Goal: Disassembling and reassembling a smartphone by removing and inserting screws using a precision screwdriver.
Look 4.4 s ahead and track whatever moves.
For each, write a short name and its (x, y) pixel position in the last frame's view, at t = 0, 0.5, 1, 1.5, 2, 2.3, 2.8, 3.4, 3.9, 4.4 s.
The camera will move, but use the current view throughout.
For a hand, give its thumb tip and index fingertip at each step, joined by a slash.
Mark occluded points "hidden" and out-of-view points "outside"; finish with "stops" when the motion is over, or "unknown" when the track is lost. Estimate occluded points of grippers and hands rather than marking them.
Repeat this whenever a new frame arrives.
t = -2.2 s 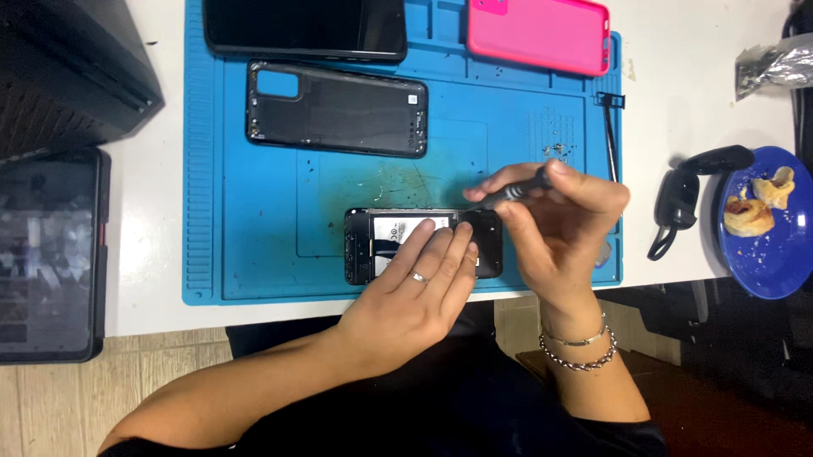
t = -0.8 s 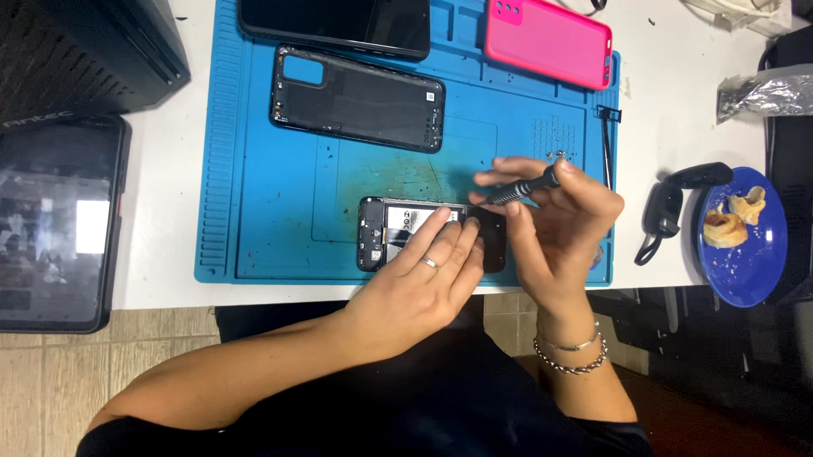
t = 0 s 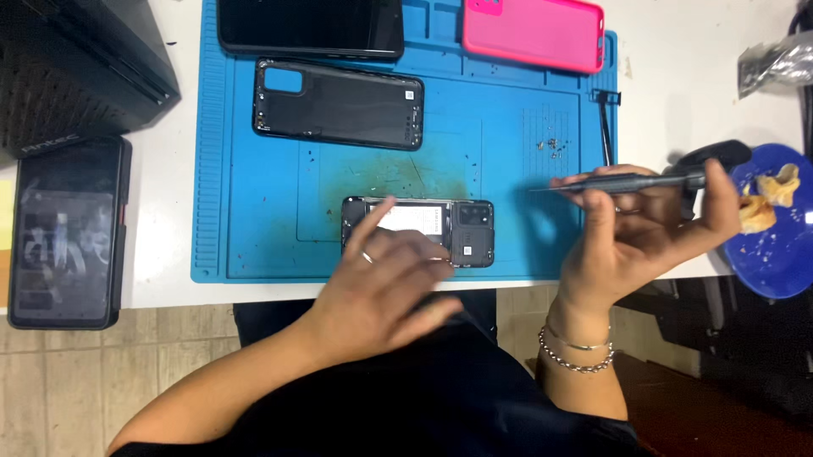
gray metal precision screwdriver: (622, 184) (650, 193) (650, 197) (641, 196) (638, 196) (641, 198) stops
left hand: (471, 318)/(448, 277) (474, 193)/(469, 183) (465, 176)/(460, 187) (458, 167)/(471, 160) (457, 151)/(461, 167) (469, 160)/(475, 162) (479, 226)/(484, 229) (503, 259)/(505, 264) stops
right hand: (604, 182)/(703, 176) (631, 189)/(733, 183) (628, 197)/(727, 183) (620, 196)/(721, 182) stops

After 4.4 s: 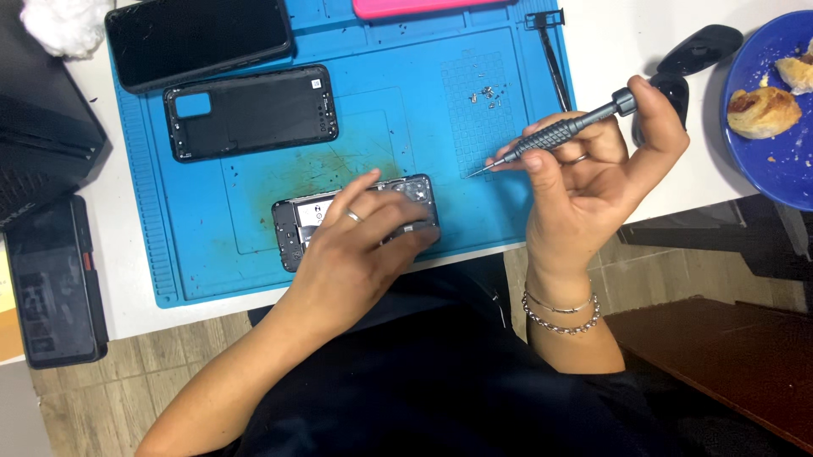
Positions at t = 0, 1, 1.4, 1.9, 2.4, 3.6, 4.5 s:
gray metal precision screwdriver: (554, 135) (515, 171) (467, 206) (458, 208) (450, 206) (439, 227) (442, 231)
left hand: (426, 238)/(426, 236) (396, 247)/(405, 234) (408, 275)/(401, 230) (402, 268)/(399, 230) stops
right hand: (527, 144)/(636, 99) (494, 173)/(582, 129) (457, 225)/(503, 180) (452, 224)/(492, 178) (449, 221)/(472, 178) (430, 244)/(461, 221) (451, 242)/(476, 217)

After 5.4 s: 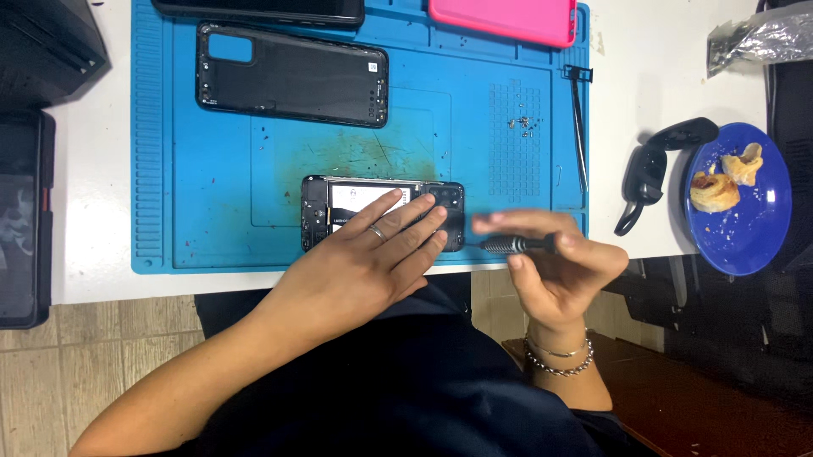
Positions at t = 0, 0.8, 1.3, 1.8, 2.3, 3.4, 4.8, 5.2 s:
gray metal precision screwdriver: (513, 245) (506, 239) (508, 225) (506, 240) (507, 242) (515, 256) (625, 176) (616, 173)
left hand: (432, 274)/(441, 237) (426, 274)/(438, 236) (427, 275)/(439, 238) (428, 274)/(439, 239) (429, 276)/(439, 242) (428, 285)/(443, 241) (430, 156)/(433, 161) (417, 151)/(431, 163)
right hand: (516, 253)/(565, 240) (497, 256)/(565, 228) (488, 245)/(562, 210) (498, 257)/(559, 227) (502, 254)/(553, 220) (479, 255)/(564, 264) (596, 174)/(711, 153) (587, 174)/(699, 153)

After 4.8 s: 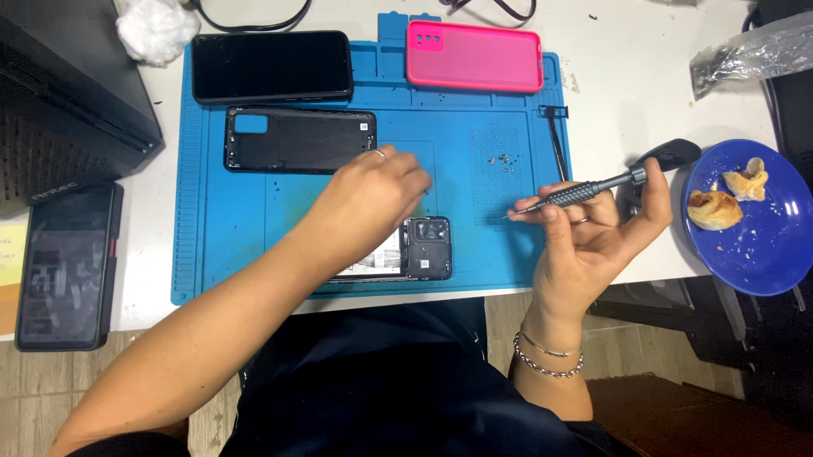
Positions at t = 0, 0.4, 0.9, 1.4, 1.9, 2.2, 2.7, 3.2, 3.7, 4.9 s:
gray metal precision screwdriver: (578, 194) (571, 193) (572, 193) (573, 194) (571, 195) (572, 194) (519, 205) (486, 211) (477, 211) (463, 219)
left hand: (411, 191)/(414, 195) (403, 188)/(414, 197) (417, 191)/(421, 176) (439, 227)/(425, 238) (443, 243)/(437, 244) (435, 232)/(414, 244) (417, 280)/(422, 252) (394, 278)/(411, 258) (387, 282)/(411, 256) (386, 281)/(408, 256)
right hand: (551, 194)/(652, 166) (545, 195)/(642, 168) (545, 197)/(645, 172) (545, 196)/(647, 173) (545, 198)/(648, 172) (542, 197)/(645, 170) (493, 217)/(579, 171) (465, 230)/(518, 185) (461, 228)/(512, 183) (471, 230)/(502, 195)

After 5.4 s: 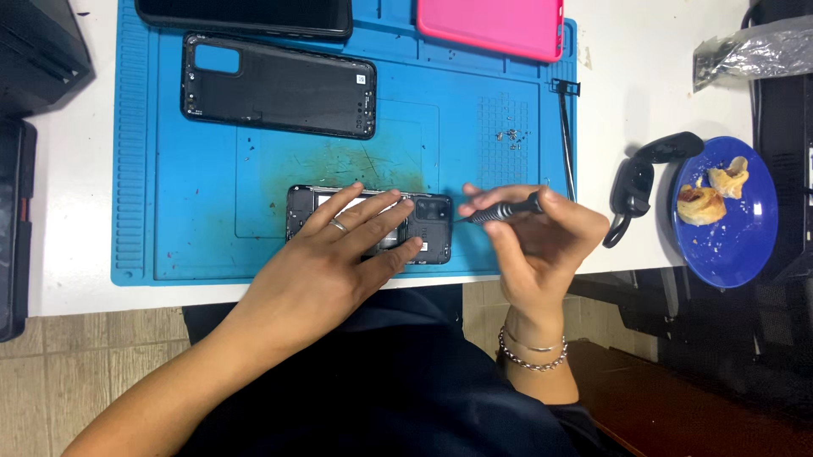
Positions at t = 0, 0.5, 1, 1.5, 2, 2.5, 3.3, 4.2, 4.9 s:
gray metal precision screwdriver: (500, 212) (503, 207) (494, 212) (497, 210) (491, 213) (515, 204) (456, 215) (588, 201) (635, 222)
left hand: (390, 269)/(419, 245) (388, 267)/(417, 245) (401, 269)/(419, 242) (399, 265)/(415, 243) (393, 266)/(414, 242) (395, 263)/(415, 243) (388, 241)/(379, 234) unknown
right hand: (487, 220)/(537, 197) (479, 216)/(557, 191) (492, 222)/(539, 199) (472, 219)/(550, 200) (485, 227)/(542, 195) (489, 210)/(571, 187) (428, 230)/(519, 196) (567, 197)/(661, 194) (623, 218)/(717, 227)

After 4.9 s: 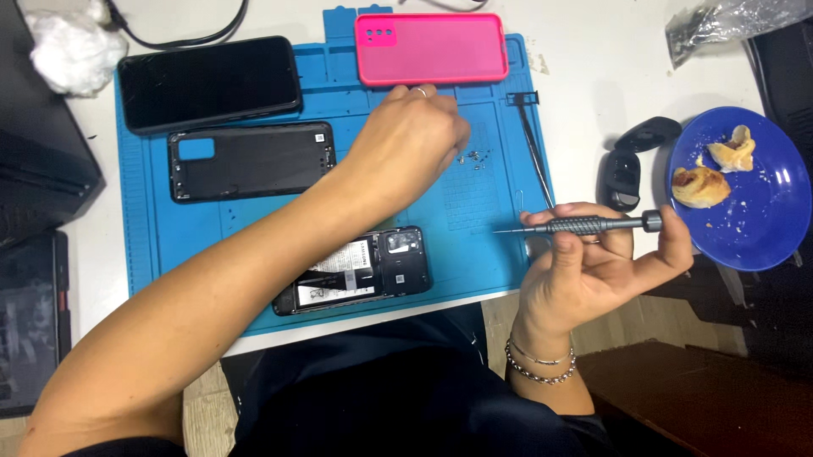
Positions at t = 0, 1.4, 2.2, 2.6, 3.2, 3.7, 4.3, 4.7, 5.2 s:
gray metal precision screwdriver: (582, 226) (565, 221) (565, 223) (564, 223) (565, 223) (565, 223) (555, 219) (469, 223) (454, 224)
left hand: (444, 145)/(453, 154) (422, 245)/(424, 246) (426, 245)/(426, 255) (421, 249)/(435, 254) (421, 255)/(446, 250) (410, 244)/(441, 254) (408, 274)/(415, 253) (381, 303)/(377, 263) (375, 300)/(369, 260)
right hand: (566, 225)/(668, 217) (546, 224)/(640, 207) (543, 225)/(634, 207) (541, 225)/(633, 207) (543, 224)/(634, 209) (544, 222)/(634, 208) (532, 222)/(624, 203) (442, 238)/(501, 199) (437, 234)/(492, 197)

